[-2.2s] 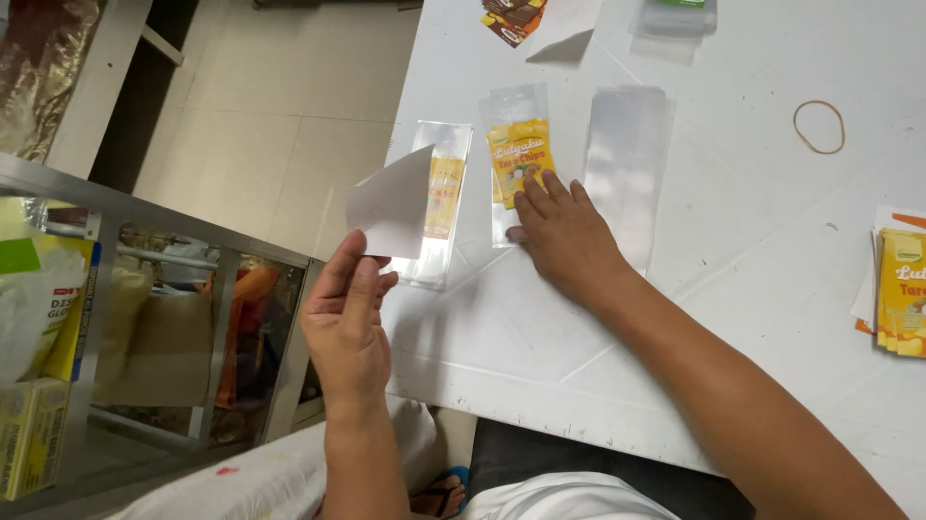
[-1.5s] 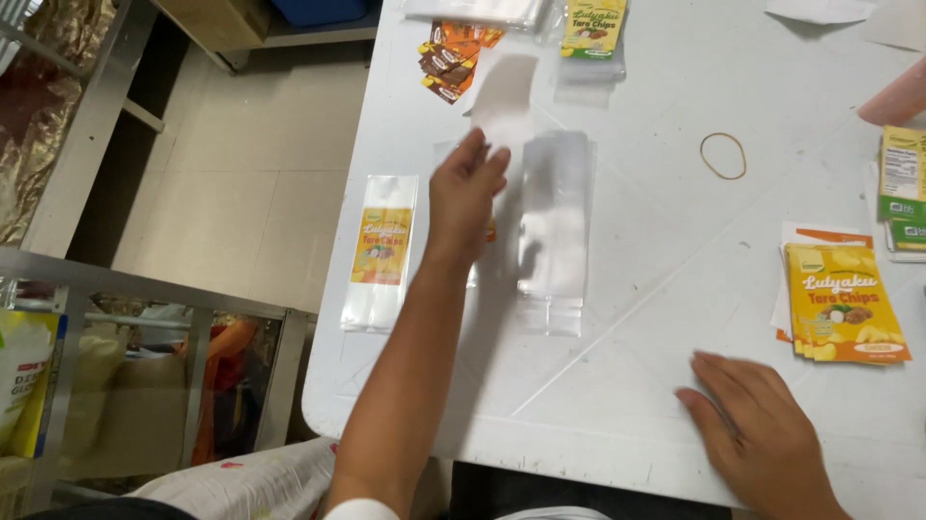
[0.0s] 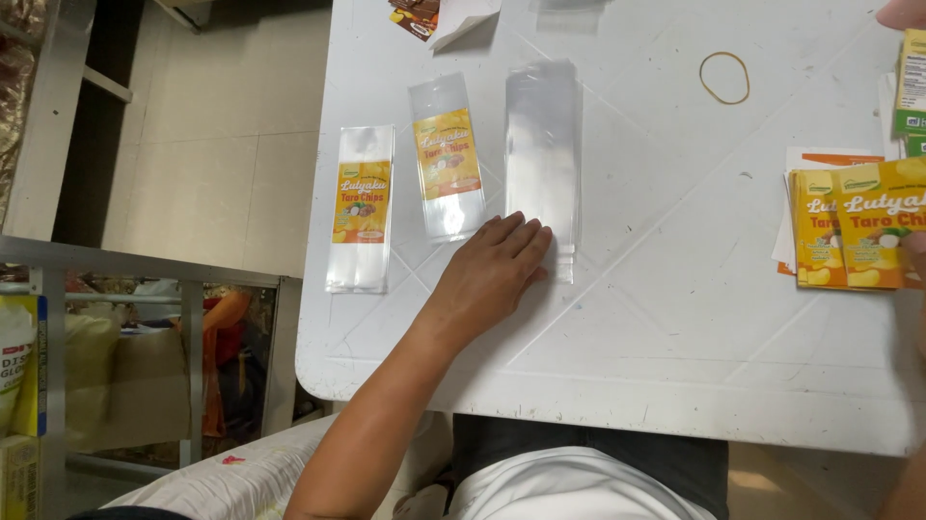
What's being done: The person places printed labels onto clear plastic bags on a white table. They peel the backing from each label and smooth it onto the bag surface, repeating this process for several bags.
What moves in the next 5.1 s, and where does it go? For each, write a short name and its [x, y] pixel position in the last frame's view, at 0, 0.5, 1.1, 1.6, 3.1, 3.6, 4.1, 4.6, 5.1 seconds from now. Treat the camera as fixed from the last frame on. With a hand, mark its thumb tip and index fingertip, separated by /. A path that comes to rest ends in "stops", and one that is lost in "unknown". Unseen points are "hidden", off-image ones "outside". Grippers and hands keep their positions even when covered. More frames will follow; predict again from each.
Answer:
clear plastic bag: [543, 169] [648, 258] [654, 270] stops
yellow taro chips label: [886, 236] [905, 253] [740, 322] [696, 280] [653, 319] [652, 320] [656, 313] [663, 305] [660, 306]
left hand: [544, 272]/[549, 233] [632, 354]/[645, 335] [690, 340]/[718, 313] [645, 289]/[595, 246] [708, 319]/[673, 327] [705, 313]/[668, 322] [712, 311]/[678, 320] [722, 308]/[678, 315] [717, 301]/[677, 314]

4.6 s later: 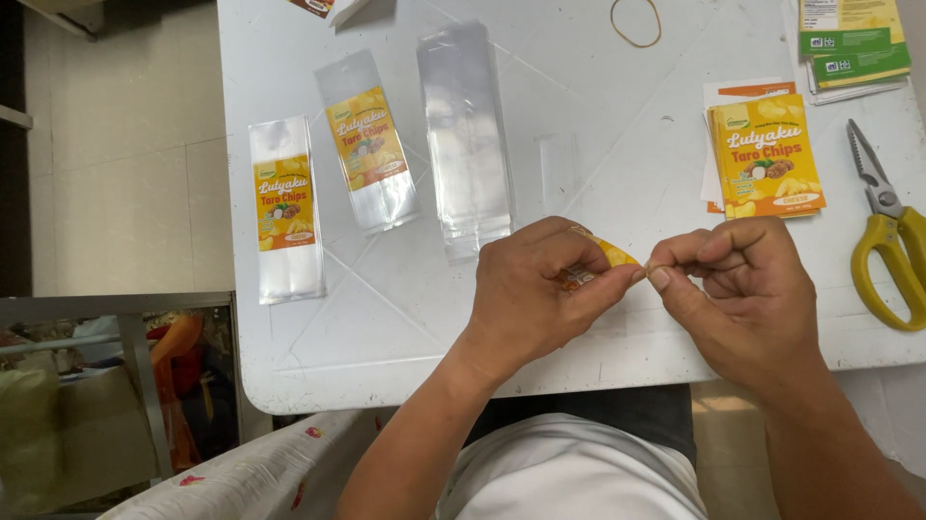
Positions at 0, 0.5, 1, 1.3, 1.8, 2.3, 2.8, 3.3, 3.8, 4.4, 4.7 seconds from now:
yellow taro chips label: [587, 270] [585, 271] [586, 272] [587, 275] [584, 274] [583, 271] [585, 220] [603, 211] [609, 217] [599, 249] [591, 278]
white backing paper: hidden hidden hidden hidden hidden hidden hidden hidden hidden [627, 248] [592, 249]
left hand: [637, 266]/[597, 280] [633, 259]/[596, 278] [634, 259]/[598, 278] [631, 262]/[596, 280] [629, 259]/[592, 278] [623, 257]/[591, 277] [623, 254]/[625, 244] [617, 246]/[621, 250] [620, 258]/[616, 265] [589, 260]/[593, 271] [579, 257]/[587, 257]
right hand: [661, 279]/[710, 262] [654, 275]/[706, 256] [659, 273]/[705, 256] [658, 270]/[706, 255] [651, 274]/[700, 256] [645, 267]/[689, 250] [663, 239]/[716, 220] [645, 248]/[699, 235] [650, 255]/[701, 235] [651, 261]/[668, 210] [662, 265]/[581, 271]

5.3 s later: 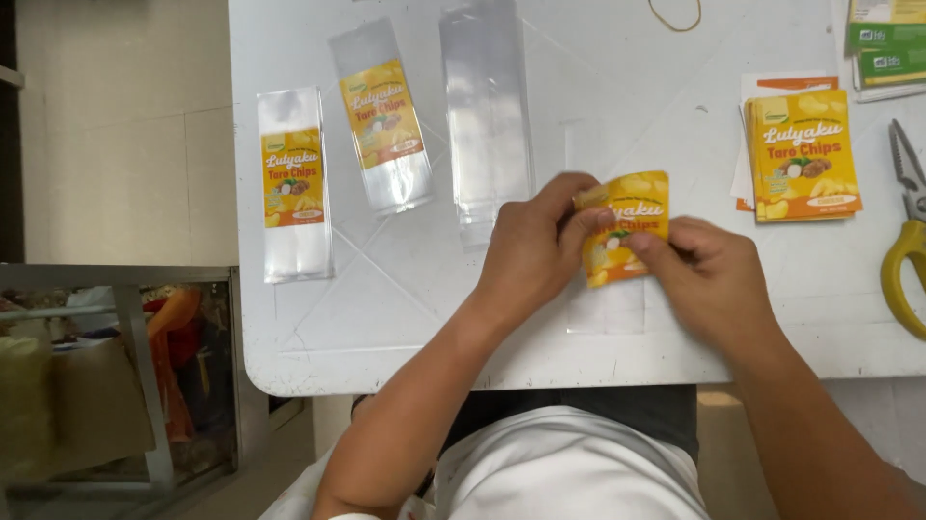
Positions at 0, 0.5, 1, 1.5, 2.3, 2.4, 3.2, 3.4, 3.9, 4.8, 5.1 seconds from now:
yellow taro chips label: [625, 228] [609, 208] [613, 206] [607, 203] [608, 207] [607, 207] [608, 212] [609, 211] [609, 212] stops
left hand: [602, 208]/[597, 201] [574, 218]/[583, 138] [594, 229]/[578, 228] [586, 235]/[572, 234] [588, 241]/[578, 236] [589, 241]/[573, 238] [592, 244]/[589, 226] [590, 243]/[593, 218] [592, 246]/[595, 215] [593, 245]/[596, 222] [569, 236]/[576, 178]
right hand: [636, 237]/[654, 272] [630, 237]/[653, 230] [627, 281]/[686, 244] [637, 237]/[661, 246] [633, 242]/[665, 249] [633, 242]/[666, 249] [634, 247]/[669, 255] [633, 248]/[668, 254] [635, 248]/[670, 254] [643, 137]/[667, 156] [637, 179]/[627, 170]

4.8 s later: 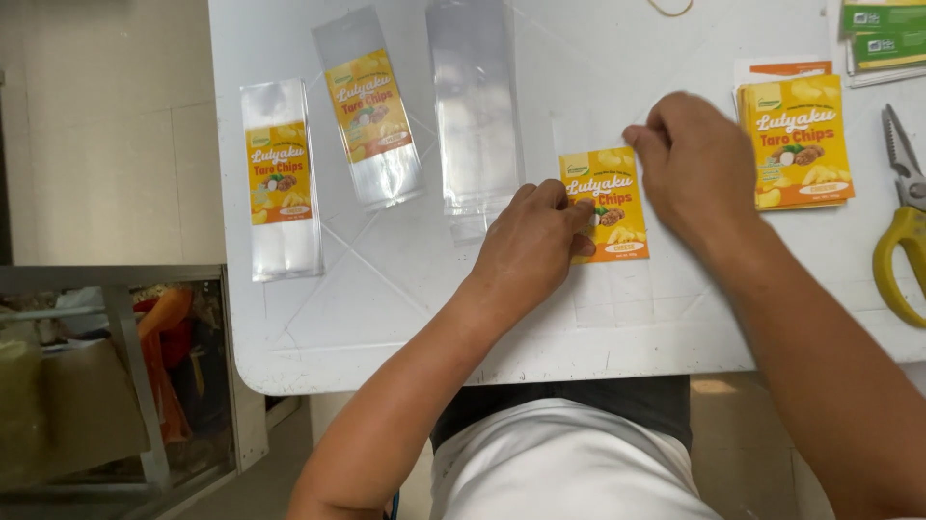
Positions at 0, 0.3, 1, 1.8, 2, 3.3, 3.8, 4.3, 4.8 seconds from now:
clear plastic bag: [603, 218] [603, 218] [604, 222] [434, 116] [371, 122] [367, 114] stops
yellow taro chips label: [605, 205] [605, 207] [604, 204] [434, 96] [373, 110] [365, 107] stops
white backing paper: hidden hidden [509, 359] [183, 120] outside outside stops
clear plastic bag: hidden hidden [471, 112] [471, 112] [471, 112] [471, 112] [469, 120] [538, 163] [596, 197]
yellow taro chips label: [799, 142] [799, 142] [799, 142] hidden hidden hidden hidden [837, 140] [707, 178]
left hand: [585, 237]/[587, 214] [560, 228]/[567, 169] [469, 374]/[452, 339] [144, 238]/[129, 196] [170, 110]/[106, 58] [500, 263]/[485, 196] [495, 235]/[481, 184] [529, 244]/[548, 214] [639, 307]/[609, 279]
right hand: [634, 126]/[659, 145] [628, 169]/[618, 160] [579, 241]/[615, 191] [474, 215]/[408, 170] [364, 234]/[371, 168] unknown

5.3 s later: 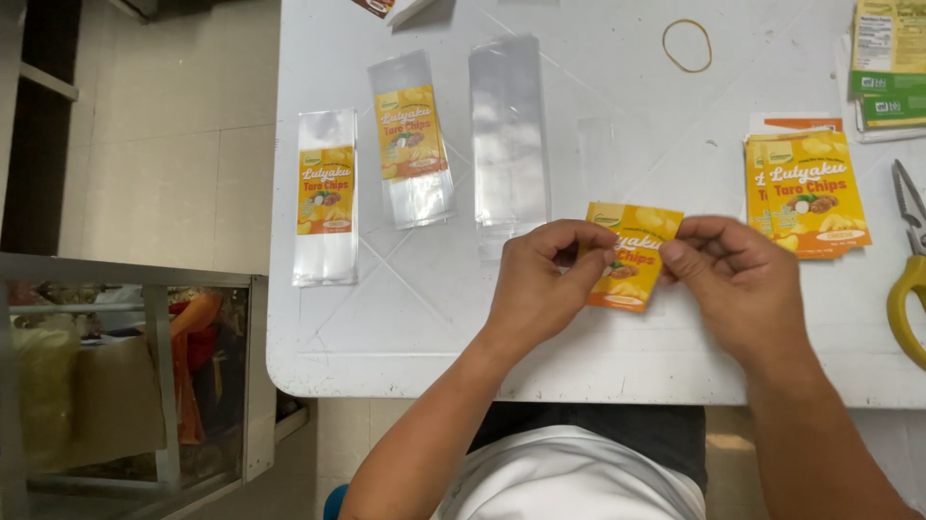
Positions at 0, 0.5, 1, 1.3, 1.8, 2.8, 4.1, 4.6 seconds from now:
yellow taro chips label: [629, 257] [603, 283] [604, 283] [606, 273] [609, 268] [614, 268] [623, 239] [628, 235]
left hand: [607, 251]/[614, 245] [645, 260]/[613, 275] [650, 269]/[618, 280] [646, 268]/[618, 281] [648, 265]/[618, 278] [642, 262]/[619, 276] [652, 247]/[634, 232] [657, 265]/[659, 268]
right hand: [664, 249]/[675, 233] [661, 273]/[675, 253] [666, 278]/[690, 260] [666, 277]/[691, 263] [664, 279]/[690, 270] [663, 278]/[705, 273] [693, 260]/[754, 247] [680, 267]/[743, 257]

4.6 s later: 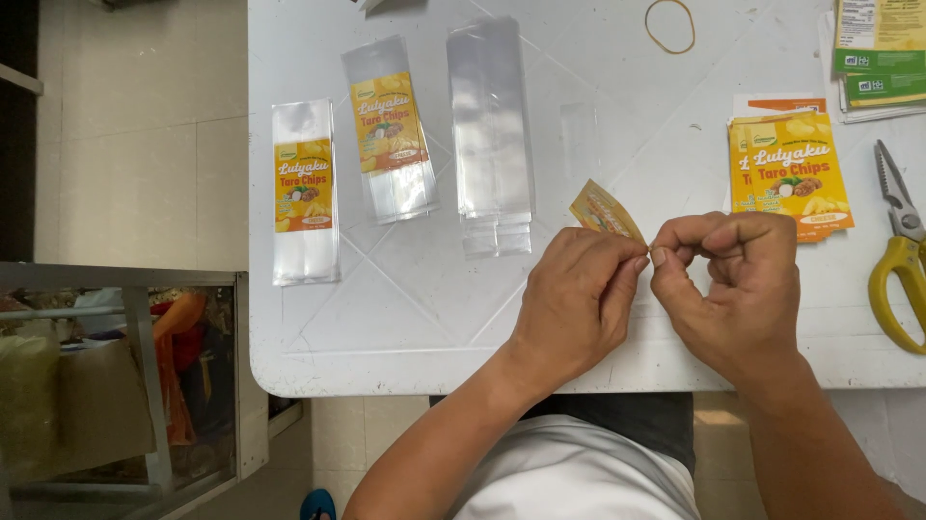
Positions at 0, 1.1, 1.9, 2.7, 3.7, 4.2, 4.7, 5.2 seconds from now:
yellow taro chips label: [608, 228] [617, 220] [608, 226] [632, 255] [602, 186] stops
left hand: [637, 259]/[639, 261] [632, 265]/[630, 270] [636, 259]/[629, 273] [620, 241]/[577, 181] [588, 199]/[579, 209] [587, 211]/[574, 212] stops
right hand: [661, 259]/[723, 248] [662, 264]/[702, 283] [665, 268]/[721, 258] [637, 263]/[624, 246] [630, 208]/[649, 209] stops

